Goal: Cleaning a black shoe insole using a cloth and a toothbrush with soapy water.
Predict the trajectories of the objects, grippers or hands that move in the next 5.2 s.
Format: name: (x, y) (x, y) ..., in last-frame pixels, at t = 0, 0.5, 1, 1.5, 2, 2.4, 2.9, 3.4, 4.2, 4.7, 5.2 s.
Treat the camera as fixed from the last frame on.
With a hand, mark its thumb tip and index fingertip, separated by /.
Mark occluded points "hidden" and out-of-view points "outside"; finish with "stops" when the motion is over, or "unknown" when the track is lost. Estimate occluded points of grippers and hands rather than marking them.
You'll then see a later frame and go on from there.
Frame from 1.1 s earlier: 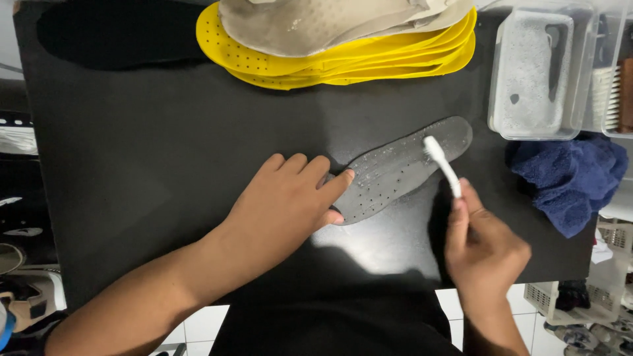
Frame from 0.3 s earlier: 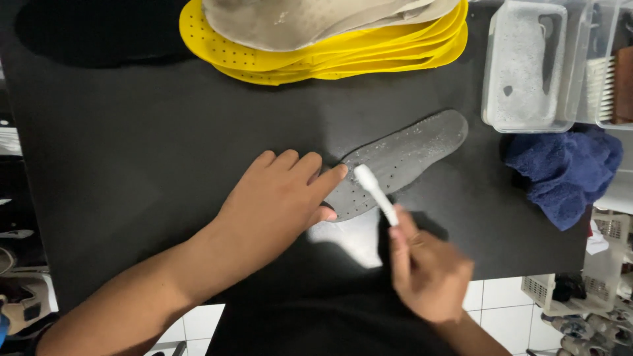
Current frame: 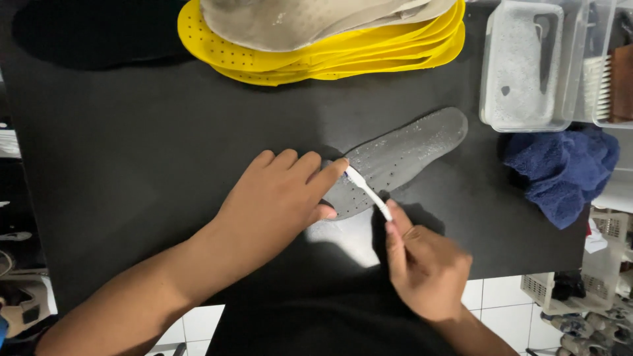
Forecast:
white toothbrush: (380, 204) (422, 192) (432, 191) (432, 197) (424, 203) (435, 194) (429, 210) (458, 195) (427, 208) (475, 162) (484, 164)
left hand: (331, 222)/(341, 165) (330, 220)/(342, 163) (331, 219)/(341, 163) (330, 218)/(342, 162) (330, 219)/(342, 163) (329, 219)/(342, 164) (329, 218)/(342, 163) (329, 219)/(340, 164) (328, 218)/(341, 163) (309, 199)/(358, 188) (316, 199)/(359, 188)
right hand: (392, 229)/(387, 221) (429, 221)/(430, 205) (438, 219)/(439, 212) (438, 223)/(442, 204) (432, 226)/(439, 209) (443, 219)/(446, 201) (443, 228)/(444, 213) (469, 213)/(473, 200) (446, 223)/(446, 209) (482, 182)/(483, 172) (489, 185)/(490, 175)

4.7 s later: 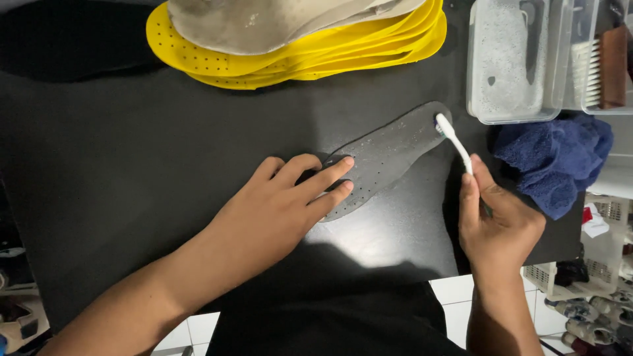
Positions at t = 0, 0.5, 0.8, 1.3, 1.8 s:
white toothbrush: (464, 155) (474, 157) (470, 173) (440, 195) (421, 208)
right hand: (472, 175)/(473, 165) (479, 178)/(481, 167) (475, 198)/(480, 184) (451, 214)/(457, 196) (430, 227)/(437, 211)

